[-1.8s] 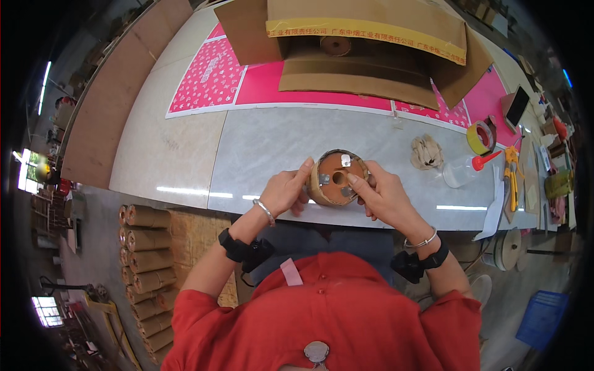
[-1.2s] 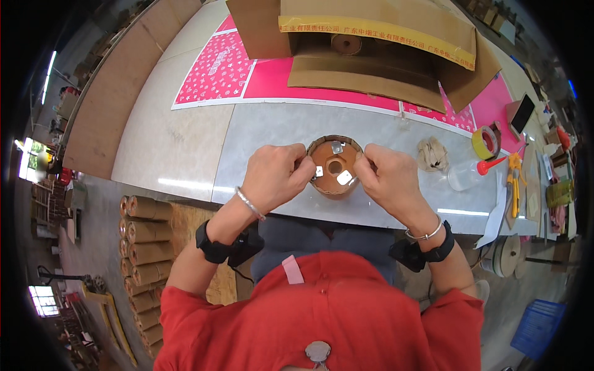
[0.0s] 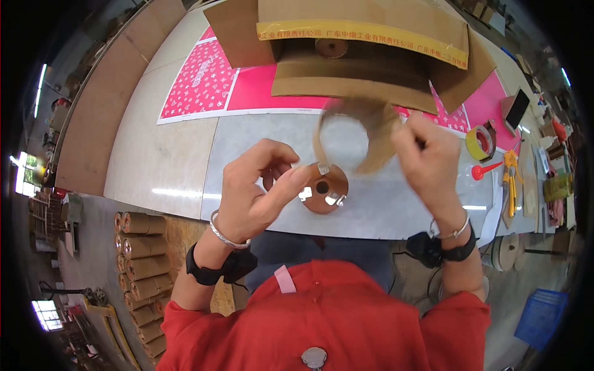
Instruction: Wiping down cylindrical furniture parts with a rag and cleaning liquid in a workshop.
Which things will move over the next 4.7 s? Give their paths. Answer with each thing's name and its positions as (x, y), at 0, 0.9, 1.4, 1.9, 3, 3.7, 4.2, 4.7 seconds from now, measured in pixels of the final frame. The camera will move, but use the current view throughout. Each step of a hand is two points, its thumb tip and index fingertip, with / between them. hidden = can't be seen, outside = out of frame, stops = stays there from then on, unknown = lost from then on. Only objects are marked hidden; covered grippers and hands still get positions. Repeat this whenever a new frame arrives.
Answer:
brown cardboard sleeve: (356, 135) (364, 95) stops
crumpled beige rag: (420, 159) (420, 159) (420, 159) (421, 156) (409, 166) (391, 183) (325, 192) (296, 161)
left hand: (303, 172)/(290, 164) (318, 218)/(301, 179) (317, 219)/(314, 201) (330, 216)/(320, 166) (318, 195)/(313, 162) (340, 216)/(314, 165) (342, 213)/(317, 166) (342, 212)/(318, 170)
right hand: (396, 127)/(406, 139) (390, 85)/(399, 108) (407, 126)/(415, 142) (418, 169)/(428, 151) (409, 166)/(411, 146) (393, 189)/(390, 172) (341, 198)/(327, 180) (312, 167)/(307, 161)

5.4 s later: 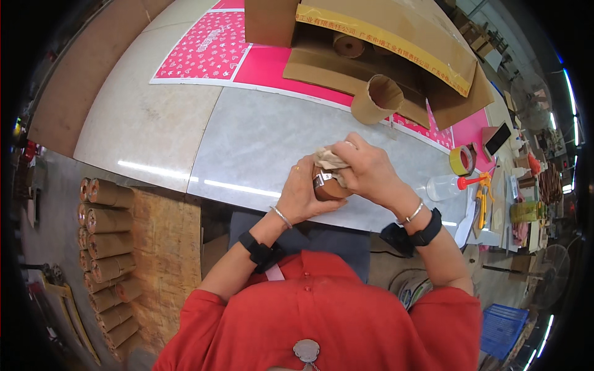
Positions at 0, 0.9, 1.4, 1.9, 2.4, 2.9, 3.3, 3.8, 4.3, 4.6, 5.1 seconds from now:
brown wooden cylinder with metal brackets: (330, 181) (334, 174) (331, 175) (323, 180) (328, 177) (331, 176) (335, 172) (324, 172) (339, 178) (352, 182) (343, 183)
crumpled beige rag: (330, 161) (380, 195) (374, 191) (325, 162) (337, 178) (371, 203) (390, 200) (340, 161) (360, 159) (379, 157) (371, 163)
left hand: (341, 202)/(322, 154) (339, 200)/(321, 152) (340, 202)/(321, 154) (338, 201)/(320, 154) (339, 202)/(321, 155) (337, 205)/(319, 154) (332, 198)/(332, 144) (337, 198)/(313, 156) (342, 204)/(329, 161) (341, 209)/(338, 166) (348, 209)/(327, 171)
right hand: (337, 168)/(333, 158) (384, 203)/(373, 182) (375, 200)/(371, 176) (337, 171)/(335, 148) (340, 186)/(331, 168) (374, 207)/(369, 190) (390, 199)/(387, 190) (346, 174)/(350, 159) (355, 172)/(359, 162) (371, 163)/(375, 158) (364, 170)/(369, 165)

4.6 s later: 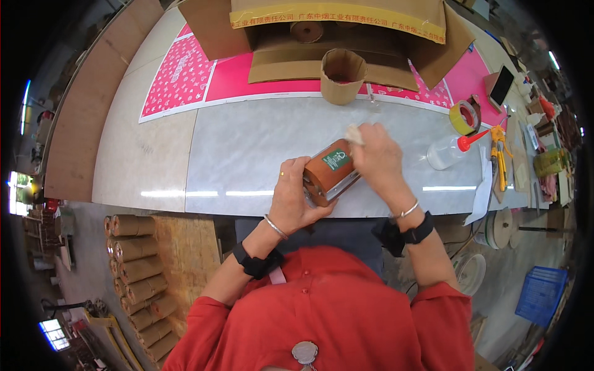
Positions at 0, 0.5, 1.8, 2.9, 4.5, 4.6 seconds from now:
brown wooden cylinder with metal brackets: (331, 170) (324, 173) (325, 183) (333, 179) stops
crumpled beige rag: (355, 135) (345, 145) (332, 163) (365, 152) stops
left hand: (329, 199)/(309, 157) (332, 199)/(306, 163) (338, 205)/(314, 161) (338, 208)/(310, 161) stops
right hand: (347, 145)/(350, 138) (339, 154)/(344, 147) (333, 164)/(340, 158) (362, 153)/(370, 152) (362, 157)/(369, 155) (361, 158)/(368, 156)

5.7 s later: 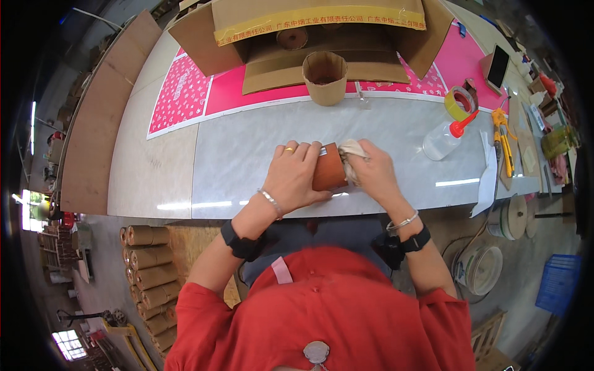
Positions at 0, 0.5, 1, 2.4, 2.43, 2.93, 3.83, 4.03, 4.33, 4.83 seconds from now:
brown wooden cylinder with metal brackets: (321, 168) (303, 179) (314, 178) (321, 172) (319, 173) (322, 170) (324, 170) (319, 171) (304, 171) (347, 169)
crumpled beige rag: (350, 156) (289, 162) (283, 145) (327, 137) (320, 150) (330, 166) (323, 126) (370, 130) (385, 116) (392, 121)
left hand: (328, 197)/(320, 144) (327, 197)/(296, 152) (332, 201)/(309, 155) (331, 197)/(304, 153) (331, 196)/(304, 152) (334, 194)/(305, 151) (334, 194)/(305, 151) (332, 196)/(304, 153) (322, 195)/(292, 156) (363, 204)/(348, 136)
right hand: (351, 153)/(353, 152) (304, 165)/(301, 155) (292, 151)/(288, 143) (329, 143)/(327, 134) (321, 154)/(319, 146) (324, 170)/(323, 160) (320, 132)/(322, 123) (365, 128)/(371, 120) (383, 120)/(393, 100) (372, 163)/(345, 160)

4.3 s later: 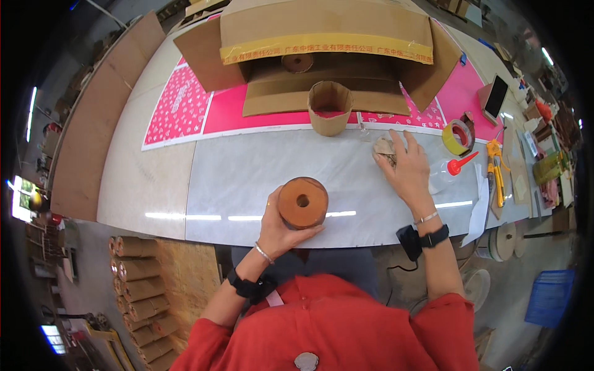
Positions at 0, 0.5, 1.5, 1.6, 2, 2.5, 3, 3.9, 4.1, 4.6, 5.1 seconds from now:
brown wooden cylinder with metal brackets: (303, 202) (346, 203) (373, 203) (370, 208) (368, 208) (355, 208) (352, 209) (351, 192) (347, 193) (353, 196) (333, 177)
brown cardboard sleeve: (329, 109) (329, 109) (304, 194) (301, 199) (300, 198) (289, 205) (295, 208) (293, 194) (288, 194) (303, 201) (314, 204)
left hand: (319, 227)/(291, 187) (360, 239)/(348, 171) (273, 187)/(277, 185) (270, 193)/(275, 189) (272, 201)/(277, 191) (283, 224)/(283, 208) (294, 221)/(293, 194) (279, 193)/(281, 180) (266, 183)/(276, 175) (283, 191)/(294, 184) (284, 196)/(284, 191)
right hand: (382, 155)/(393, 135) (368, 197)/(343, 193) (387, 209)/(390, 175) (381, 215)/(388, 177) (370, 223)/(382, 181) (362, 216)/(374, 178) (356, 213)/(366, 180) (353, 199)/(366, 163) (350, 202)/(363, 166) (352, 200)/(366, 167) (322, 193)/(334, 144)

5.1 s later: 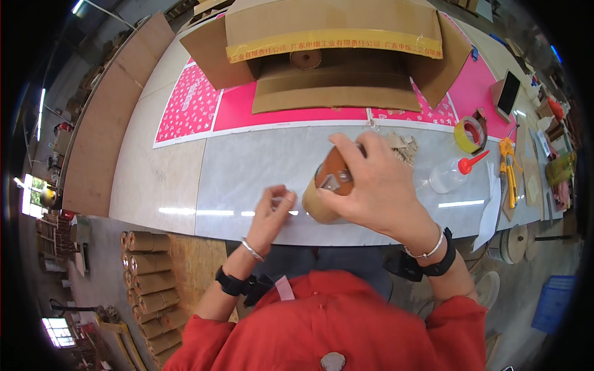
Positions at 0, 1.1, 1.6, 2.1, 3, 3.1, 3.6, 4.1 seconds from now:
brown wooden cylinder with metal brackets: (339, 174) (326, 193) (327, 199) (331, 200) (341, 188) (271, 220) (163, 329) (165, 323)
brown cardboard sleeve: (320, 201) (328, 216) (331, 211) (333, 207) (331, 206) (261, 238) (168, 325) (172, 318)
left hand: (292, 193)/(292, 188) (319, 178)/(312, 174) (321, 195)/(314, 171) (328, 201)/(322, 178) (339, 231)/(312, 187) (292, 249)/(257, 210) (169, 320)/(164, 332) (175, 315)/(170, 330)
right hand: (328, 190)/(340, 141) (332, 160)/(324, 172) (334, 174)/(326, 164) (336, 183)/(330, 175) (369, 164)/(361, 158) (354, 174)/(346, 166) (355, 182)/(356, 174) (350, 179)/(362, 173)

